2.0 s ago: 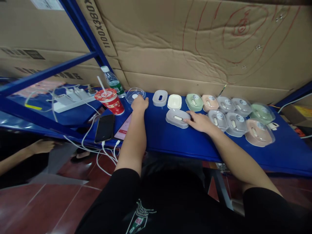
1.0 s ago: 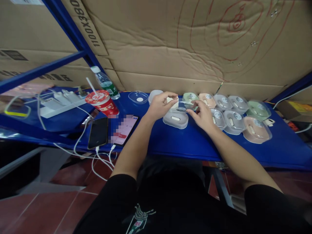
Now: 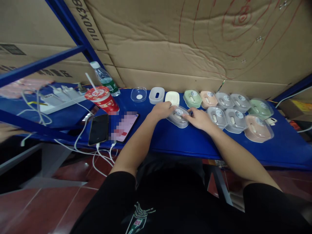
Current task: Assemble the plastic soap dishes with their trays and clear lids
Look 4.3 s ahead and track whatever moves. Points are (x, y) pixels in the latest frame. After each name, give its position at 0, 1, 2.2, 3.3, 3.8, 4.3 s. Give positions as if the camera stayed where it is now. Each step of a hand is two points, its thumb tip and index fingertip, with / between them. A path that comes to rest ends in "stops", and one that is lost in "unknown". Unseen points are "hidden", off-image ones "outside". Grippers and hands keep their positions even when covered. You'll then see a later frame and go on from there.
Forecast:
gray soap dish with tray fitted: (179, 118) (200, 119) (206, 117) hidden (203, 120) (203, 122)
clear plastic lid: (179, 115) (200, 116) (206, 114) hidden (203, 118) (203, 119)
cream soap tray: (172, 98) (173, 100) (177, 112) (178, 119) (178, 119) hidden
gray slotted soap dish: (156, 96) (156, 96) (160, 96) (175, 110) (177, 111) (178, 112)
left hand: (175, 106)/(172, 108) (180, 109)/(178, 103) (168, 104)/(165, 100) (169, 123)/(172, 103) (181, 122)/(177, 101) (183, 122)/(178, 104)
right hand: (182, 115)/(187, 114) (186, 117)/(192, 113) (184, 121)/(183, 118) (185, 114)/(187, 108) (195, 108)/(195, 106) (194, 108)/(194, 106)

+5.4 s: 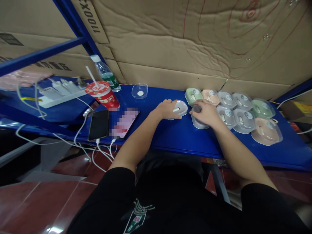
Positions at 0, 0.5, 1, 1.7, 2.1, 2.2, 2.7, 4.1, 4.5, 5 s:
gray soap dish with tray fitted: (201, 120) (202, 119) (207, 115) stops
clear plastic lid: (200, 114) (201, 115) (207, 113) stops
clear plastic lid: (140, 91) (140, 91) (140, 91) (172, 87) (175, 101) (175, 103) (174, 110) (176, 109) (176, 107) (175, 106)
left hand: (181, 119)/(178, 102) (181, 119)/(178, 102) (169, 97)/(161, 90) (167, 92)/(167, 86) (171, 89)/(174, 91) (170, 91)/(172, 96) (173, 101)/(169, 106) (173, 101)/(170, 106) (172, 99)/(170, 104) (171, 98)/(168, 104)
right hand: (192, 112)/(192, 105) (193, 112)/(193, 104) (178, 125)/(174, 113) (181, 118)/(180, 103) (180, 117)/(187, 96) (180, 119)/(183, 99) (178, 125)/(179, 107) (176, 124)/(179, 105) stops

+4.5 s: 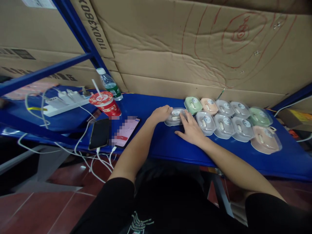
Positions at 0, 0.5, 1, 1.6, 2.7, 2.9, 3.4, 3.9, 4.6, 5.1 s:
gray slotted soap dish: (175, 118) (175, 117) (174, 117) (174, 117) (174, 117) (177, 117) (185, 122) (186, 121) (175, 115) (182, 114)
clear plastic lid: (175, 115) (175, 114) (174, 114) (174, 114) (174, 114) (177, 113) (185, 119) (186, 119) (190, 109) (182, 125)
left hand: (172, 107)/(170, 112) (171, 107)/(168, 112) (173, 106)/(168, 113) (171, 107)/(168, 111) (167, 107)/(166, 110) (172, 107)/(171, 113) (178, 112)/(175, 112) (176, 114)/(175, 113) (170, 112)/(168, 112) (176, 103)/(174, 109)
right hand: (176, 132)/(179, 113) (176, 131)/(179, 111) (176, 132)/(179, 112) (175, 130)/(184, 111) (175, 128)/(181, 108) (173, 131)/(172, 111) (179, 131)/(177, 116) (182, 128)/(180, 115) (201, 113)/(197, 104) (190, 114)/(186, 114)

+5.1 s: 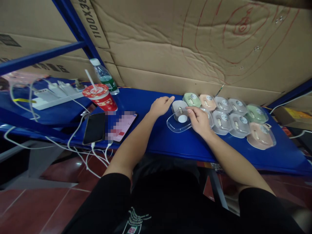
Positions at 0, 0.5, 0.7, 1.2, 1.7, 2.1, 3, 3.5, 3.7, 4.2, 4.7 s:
cream soap tray: hidden hidden hidden (176, 115) (170, 107) (158, 98) (161, 99) (163, 105) (163, 105) (169, 103) (175, 100)
gray slotted soap dish: (180, 110) (180, 110) (180, 110) (181, 101) (189, 94) (181, 101) (176, 107) (173, 99) (165, 88) (169, 93) (159, 99)
clear plastic lid: (180, 121) (153, 95) (145, 96) stops
left hand: (174, 99)/(172, 105) (147, 97)/(147, 94) (149, 99)/(139, 92) (175, 101)/(169, 108) (166, 115)/(170, 112) (161, 107)/(157, 103) (164, 107)/(165, 105) (162, 91)/(165, 94) (155, 90)/(156, 92) (151, 101)/(150, 100) (159, 102)/(153, 98)
right hand: (188, 110)/(184, 110) (179, 119)/(181, 105) (178, 124)/(177, 112) (183, 113)/(182, 108) (191, 107)/(192, 101) (187, 107)/(187, 104) (176, 118)/(174, 115) (176, 109)/(174, 107) (169, 101)/(166, 98) (170, 102)/(169, 100) (169, 107)/(171, 103)

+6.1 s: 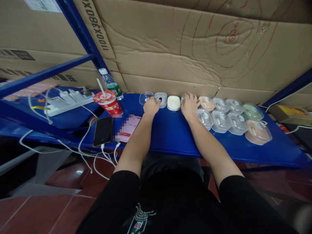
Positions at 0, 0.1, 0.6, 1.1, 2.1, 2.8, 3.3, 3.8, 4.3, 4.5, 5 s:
clear plastic lid: (188, 99) (188, 99) (174, 98) (147, 97) (145, 97) stops
green slotted soap dish: (188, 103) (188, 103) (188, 103) (189, 105) (187, 103) (186, 102) (184, 100) (182, 92) (191, 92) (189, 92) (187, 92)
cream soap tray: hidden hidden hidden hidden hidden hidden hidden (179, 93) (175, 98) (173, 100) (174, 101)
left hand: (159, 100)/(155, 99) (159, 98)/(156, 96) (180, 110)/(181, 97) (150, 100)/(150, 97) (148, 101)/(148, 100) (148, 103)/(148, 100) (151, 100)/(147, 97) (179, 107)/(180, 107) (173, 107)/(175, 107) stops
right hand: (185, 101)/(183, 95) (186, 98)/(185, 92) (186, 94)/(182, 93) (177, 103)/(180, 97) (182, 106)/(182, 99) (181, 102)/(183, 97) (179, 103)/(183, 98) (183, 95)/(184, 88) (189, 96)/(192, 90) (189, 96)/(190, 91) (187, 95)/(189, 91)

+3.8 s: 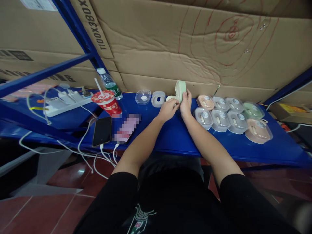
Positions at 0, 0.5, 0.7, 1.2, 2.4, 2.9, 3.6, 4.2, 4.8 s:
green slotted soap dish: (181, 90) (190, 90) (188, 91) (186, 91) (187, 93) (186, 91) (184, 89) (172, 83) (157, 93)
cream soap tray: (178, 92) (174, 97) (172, 99) (173, 100) (174, 100) (171, 101) (171, 100) (173, 101) (170, 99)
left hand: (178, 106)/(180, 106) (173, 106)/(175, 106) (172, 107)/(174, 107) (172, 109)/(175, 107) (175, 103)/(175, 110) (173, 109)/(169, 107) (172, 108)/(171, 100) (170, 99)/(171, 98) (158, 102)/(158, 99)
right hand: (182, 94)/(183, 87) (188, 94)/(192, 89) (188, 94)/(190, 90) (186, 94)/(188, 90) (190, 94)/(187, 94) (190, 93)/(187, 94) (187, 95)/(184, 93) (178, 96)/(179, 89) (168, 102)/(169, 95)

